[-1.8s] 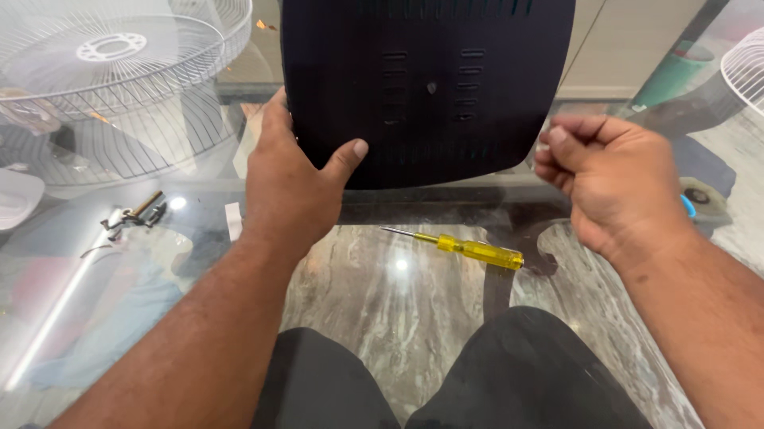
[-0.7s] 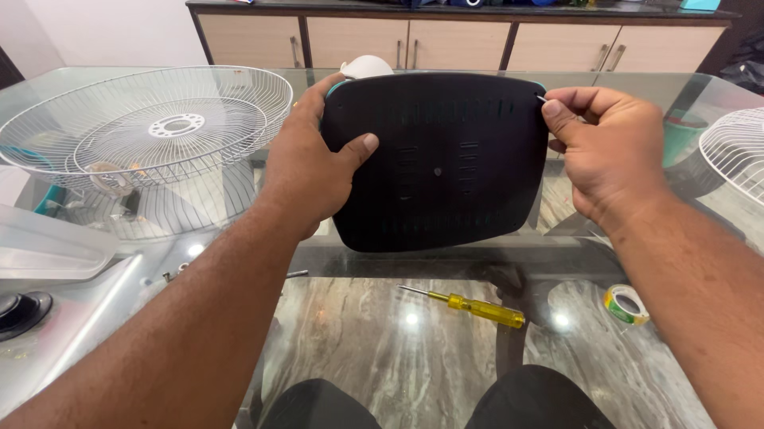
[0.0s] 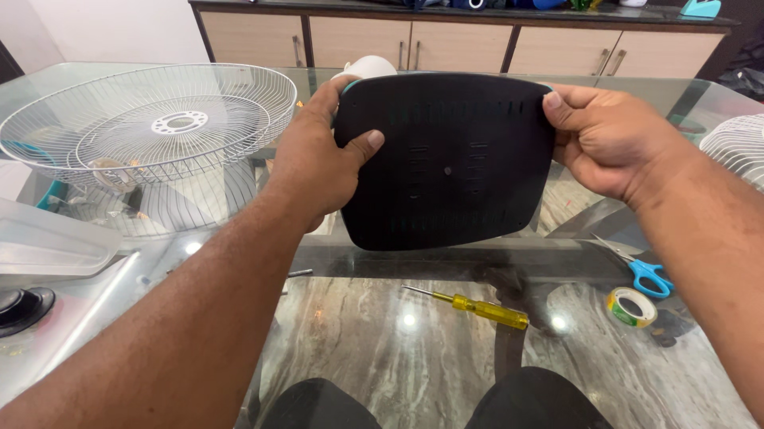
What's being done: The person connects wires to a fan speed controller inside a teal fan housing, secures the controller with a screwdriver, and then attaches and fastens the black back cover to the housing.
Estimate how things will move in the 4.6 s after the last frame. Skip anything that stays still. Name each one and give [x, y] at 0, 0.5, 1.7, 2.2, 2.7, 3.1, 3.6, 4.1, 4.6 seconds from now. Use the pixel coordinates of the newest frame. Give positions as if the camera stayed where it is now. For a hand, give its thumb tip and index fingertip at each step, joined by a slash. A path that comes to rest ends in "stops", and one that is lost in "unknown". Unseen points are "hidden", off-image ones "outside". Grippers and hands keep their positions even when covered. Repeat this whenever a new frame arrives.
teal fan housing with black cover: [446, 162] [449, 162] [440, 146] [440, 146] [440, 152] stops
yellow screwdriver: [473, 307] [473, 307] [462, 268] [591, 126] [587, 115] [593, 104] [599, 85] [595, 100] [613, 101]
left hand: [381, 138]/[362, 84] [380, 143]/[355, 83] [329, 250]/[318, 228] [353, 174]/[296, 112] [366, 161]/[324, 89] [364, 165]/[355, 98] stops
right hand: [546, 94]/[524, 98] [549, 91]/[532, 94] [464, 273]/[468, 257] [573, 138]/[580, 123] [580, 127]/[582, 116] [580, 113]/[590, 113] [590, 103]/[610, 96] [570, 114]/[607, 96] [589, 104]/[594, 98]

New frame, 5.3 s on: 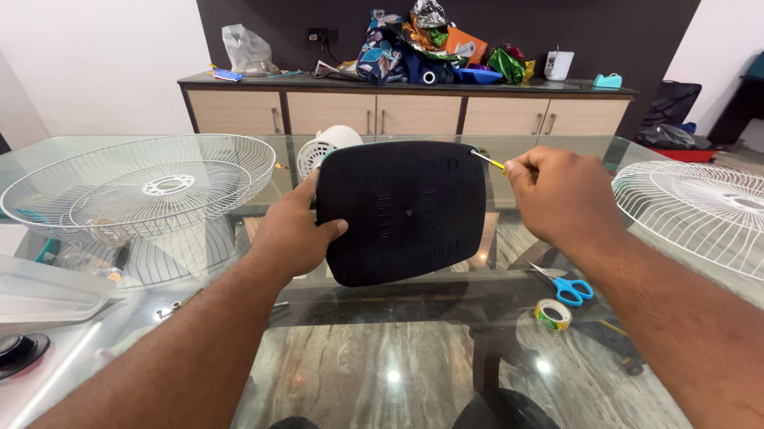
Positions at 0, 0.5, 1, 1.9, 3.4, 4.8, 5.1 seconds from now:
teal fan housing with black cover: [403, 212] [406, 211] [410, 208] [408, 212] [416, 211] [419, 215] [422, 217]
yellow screwdriver: [506, 168] [514, 167] [511, 164] [508, 162] [514, 162] [523, 163] [517, 158]
left hand: [341, 227]/[322, 172] [345, 226]/[322, 170] [353, 220]/[332, 162] [358, 233]/[354, 196] [370, 238]/[365, 197] [378, 242]/[370, 195] [379, 243]/[371, 195]
right hand: [510, 163]/[516, 173] [501, 172]/[516, 162] [506, 168]/[525, 163] [504, 172]/[517, 169] [512, 153]/[522, 162] [516, 172]/[540, 167] [529, 160]/[537, 161]

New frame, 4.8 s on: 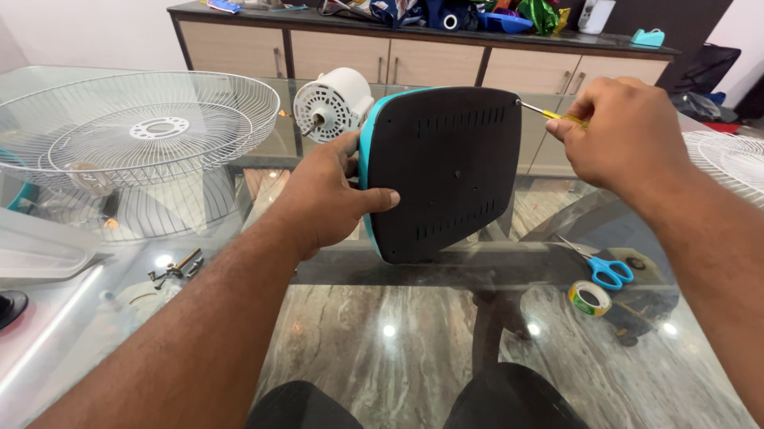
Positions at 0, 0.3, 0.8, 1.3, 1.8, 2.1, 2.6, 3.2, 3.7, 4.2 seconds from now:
yellow screwdriver: [561, 118] [555, 111] [545, 121] [409, 220] [284, 243] [291, 242] [290, 246] [283, 251] stops
left hand: [393, 201]/[385, 147] [394, 202]/[386, 148] [389, 204]/[374, 146] [298, 254]/[290, 224] [175, 284]/[163, 262] [165, 285]/[173, 267] [157, 286]/[170, 269] [171, 292]/[171, 275] [181, 298]/[165, 282] [180, 294]/[171, 290]
right hand: [551, 129]/[579, 124] [569, 115]/[578, 116] [558, 109]/[547, 138] [417, 221]/[422, 221] [333, 266]/[299, 244] [341, 269]/[306, 246] [321, 262]/[305, 248] [296, 330]/[258, 323] [288, 292]/[266, 296] [282, 298]/[271, 300]

